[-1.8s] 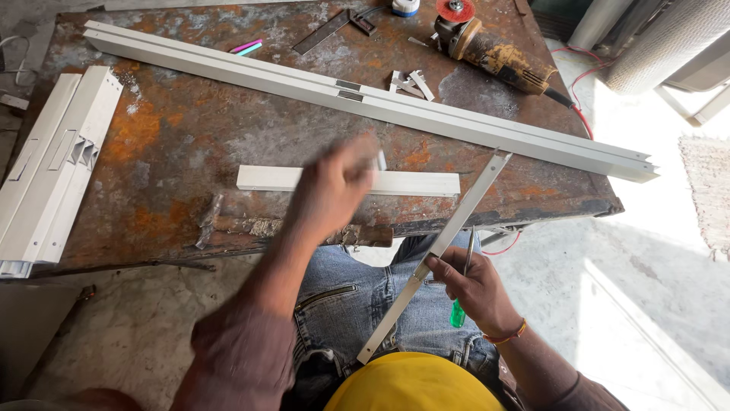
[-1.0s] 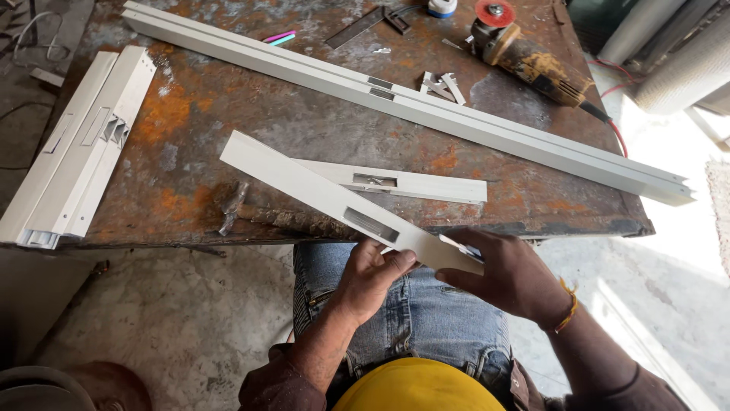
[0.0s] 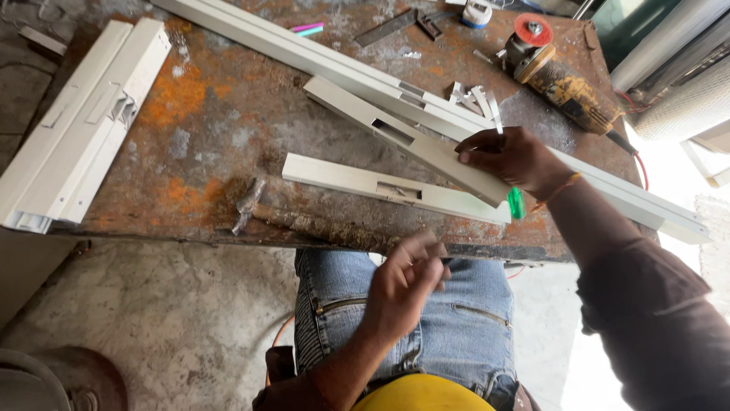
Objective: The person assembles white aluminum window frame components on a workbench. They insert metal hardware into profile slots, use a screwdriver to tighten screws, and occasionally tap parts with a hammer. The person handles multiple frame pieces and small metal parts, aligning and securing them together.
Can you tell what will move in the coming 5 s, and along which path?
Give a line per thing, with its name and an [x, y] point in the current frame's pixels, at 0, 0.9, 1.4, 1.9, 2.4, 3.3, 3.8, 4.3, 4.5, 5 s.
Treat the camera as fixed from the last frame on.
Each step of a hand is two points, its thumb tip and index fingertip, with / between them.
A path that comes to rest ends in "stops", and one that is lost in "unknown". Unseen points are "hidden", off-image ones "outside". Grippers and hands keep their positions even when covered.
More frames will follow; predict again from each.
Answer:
short white slotted aluminum profile: [401, 139] [405, 127] [410, 124] stops
short white slotted aluminum profile: [397, 191] [397, 191] [397, 191] [414, 200] [406, 254] [418, 258] [425, 260] [432, 270] stops
green-handled screwdriver: [508, 169] [489, 152] [474, 171] [491, 289] [468, 306] [454, 312] [464, 305] [481, 304] [487, 302] [489, 299]
left hand: [438, 268]/[432, 237] [453, 281]/[448, 246] [444, 269]/[445, 258] [371, 192]/[362, 161] [407, 184]/[406, 159] [419, 189]/[422, 159] [430, 189]/[438, 170] [446, 200]/[458, 183] [448, 203]/[460, 187] [453, 202]/[461, 181]
right hand: [463, 166]/[461, 159] [457, 162]/[472, 149] [442, 193]/[458, 170] [449, 293]/[457, 263] [456, 305]/[447, 303] [443, 305]/[439, 318] [431, 341]/[457, 315] [437, 350]/[460, 317] [438, 354]/[458, 316] [450, 345]/[468, 305]

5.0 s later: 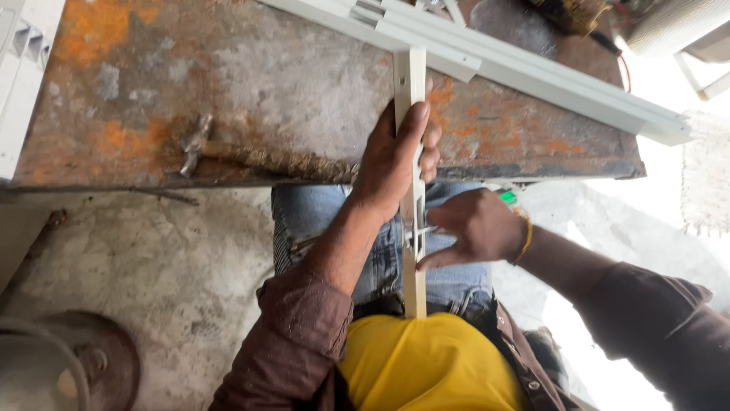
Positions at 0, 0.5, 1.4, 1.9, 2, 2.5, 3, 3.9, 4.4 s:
short white slotted aluminum profile: [413, 194] [396, 180] [416, 180] [409, 180] [409, 180] [407, 179] [389, 180] [398, 179] [418, 183]
green-handled screwdriver: [468, 213] [458, 223] [477, 238] [473, 232] [471, 226] [463, 219] [492, 180] [462, 238] [458, 225]
left hand: [417, 100]/[431, 81] [419, 81]/[396, 57] [454, 90]/[424, 59] [442, 86]/[416, 58] [443, 87]/[416, 59] [439, 88]/[410, 61] [403, 78]/[392, 62] [412, 84]/[396, 59] [454, 100]/[429, 62]
right hand: [429, 263]/[447, 222] [406, 234]/[409, 208] [427, 231]/[426, 222] [424, 224]/[423, 215] [424, 219]/[421, 210] [425, 215]/[421, 204] [455, 175]/[460, 167] [424, 237]/[420, 212] [404, 233]/[443, 223]

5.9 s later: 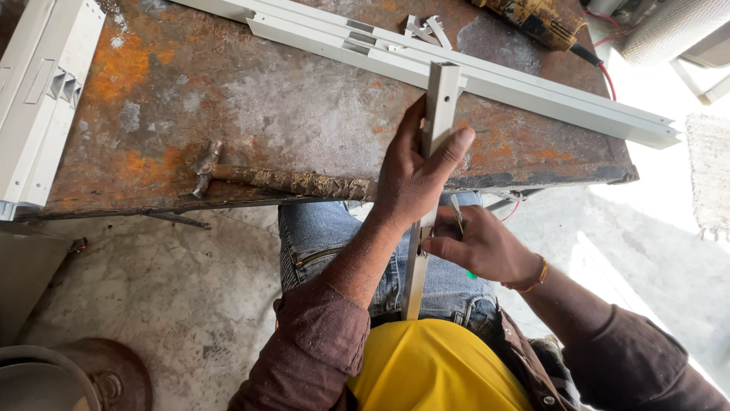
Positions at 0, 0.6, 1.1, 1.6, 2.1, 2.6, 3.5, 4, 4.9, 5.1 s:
short white slotted aluminum profile: [428, 208] [405, 201] [357, 193] [349, 171] [347, 180] [324, 118] [353, 61] [352, 63] [366, 48] [366, 48]
short white slotted aluminum profile: [38, 87] [38, 87] [38, 87] [38, 87] [38, 87] [38, 87] [38, 87] [31, 79] [316, 131] [386, 133]
short white slotted aluminum profile: [6, 87] [6, 87] [6, 87] [6, 87] [6, 87] [6, 87] [6, 87] outside [301, 95] [376, 95]
green-handled screwdriver: [463, 235] [454, 242] [461, 30] [428, 23] outside [473, 159] [484, 104] [479, 109] [498, 273] [488, 264]
left hand: [464, 135]/[437, 93] [423, 116]/[392, 87] [350, 115]/[327, 95] [354, 111]/[337, 95] [339, 109]/[320, 96] [218, 59]/[231, 66] [240, 148]/[225, 126] [50, 147]/outside [226, 168]/[202, 97] [311, 150]/[318, 87]
right hand: [425, 246]/[426, 238] [420, 240]/[426, 207] [424, 47]/[426, 34] [405, 39]/[412, 33] outside [417, 174]/[420, 149] [429, 107]/[455, 89] [428, 108]/[456, 92] [504, 242]/[498, 246] [471, 275]/[459, 273]

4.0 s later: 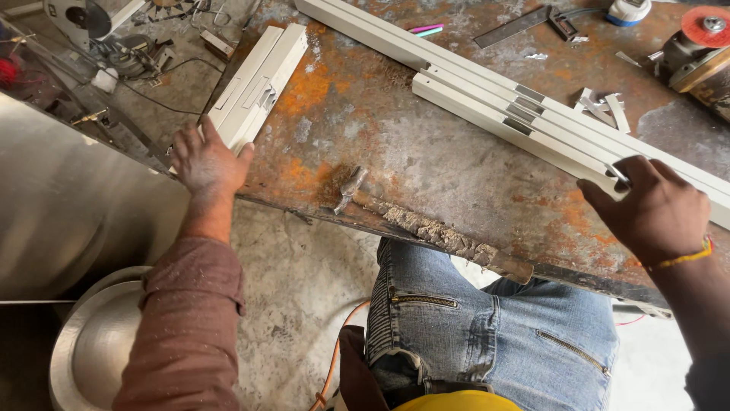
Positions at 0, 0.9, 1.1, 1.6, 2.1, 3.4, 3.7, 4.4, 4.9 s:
short white slotted aluminum profile: [253, 94] [457, 186] [527, 204] [546, 213] stops
short white slotted aluminum profile: [230, 91] [456, 154] [530, 169] [560, 186] stops
green-handled screwdriver: [650, 205] [630, 401] [620, 386] [531, 336] [429, 250] [563, 178] [565, 175] [501, 155] [555, 229]
hammer with worn wooden handle: [428, 229] [428, 229] [428, 229] [428, 229] [428, 229] outside outside [572, 256] [421, 215]
left hand: [248, 145]/[201, 113] [371, 198]/[375, 139] [446, 199]/[475, 147] [511, 308]/[534, 288] [440, 257]/[454, 240] [581, 194]/[587, 175] [584, 191]/[588, 170] [532, 172]/[547, 146] [573, 251]/[625, 233]
right hand: [584, 188]/[624, 180] [649, 368]/[637, 368] [593, 389]/[578, 380] [519, 343]/[516, 332] [496, 282]/[508, 248] outside outside [588, 313]/[580, 256] [500, 253]/[487, 242]

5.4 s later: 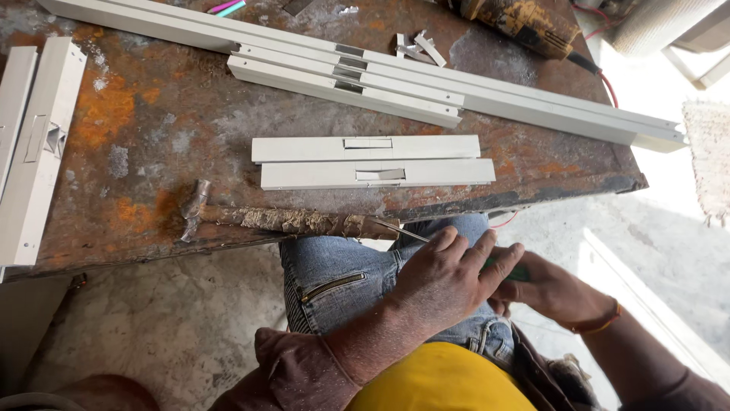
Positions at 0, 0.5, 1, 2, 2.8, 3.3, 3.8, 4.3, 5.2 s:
short white slotted aluminum profile: [379, 174] [381, 173] [380, 172] [411, 172] [374, 174] [380, 174] stops
green-handled screwdriver: [462, 251] [494, 183] [463, 184] [327, 156] [377, 125] [435, 23] [379, 107] [341, 121] [387, 67]
left hand: [491, 280]/[519, 249] [344, 143]/[328, 108] [343, 147]/[328, 115] [342, 162]/[323, 116] [338, 145]/[324, 119] [334, 144]/[326, 118] [330, 143]/[329, 120] stops
right hand: [499, 290]/[489, 281] [522, 208]/[504, 183] [474, 199]/[468, 186] [333, 176]/[333, 152] [370, 147]/[371, 129] [423, 40]/[424, 28] [385, 113]/[387, 95] [350, 104]/[356, 94] [373, 86]/[387, 78]

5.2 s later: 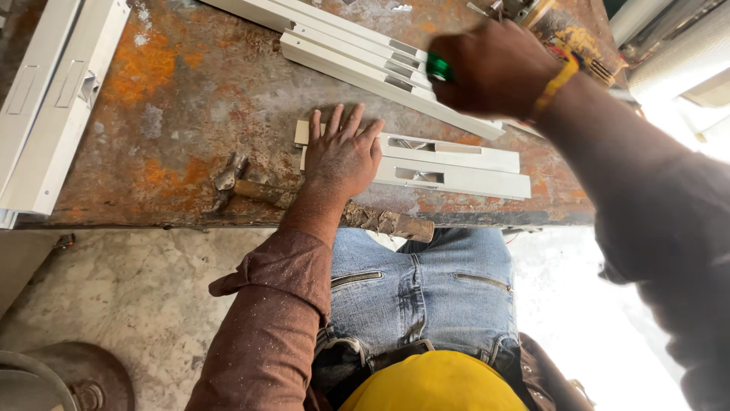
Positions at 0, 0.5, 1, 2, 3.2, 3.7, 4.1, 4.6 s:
short white slotted aluminum profile: [411, 148] [410, 149] [413, 145] [433, 182] [410, 230] [416, 229] [413, 228] [420, 244]
green-handled screwdriver: [451, 72] [516, 150] [566, 61] [575, 289] [452, 335] [450, 333] [447, 320] [456, 297]
left hand: [377, 141]/[378, 117] [375, 143]/[377, 118] [393, 145]/[385, 116] [414, 228]/[401, 206] [440, 259]/[424, 230] [445, 257]/[408, 211] [443, 257]/[409, 213] [456, 273]/[429, 234]
right hand: [434, 89]/[447, 83] [460, 154]/[461, 147] [535, 69]/[536, 50] [576, 321]/[553, 283] [446, 319]/[426, 289] [443, 312]/[423, 285] [440, 311]/[423, 286] [443, 308]/[442, 285]

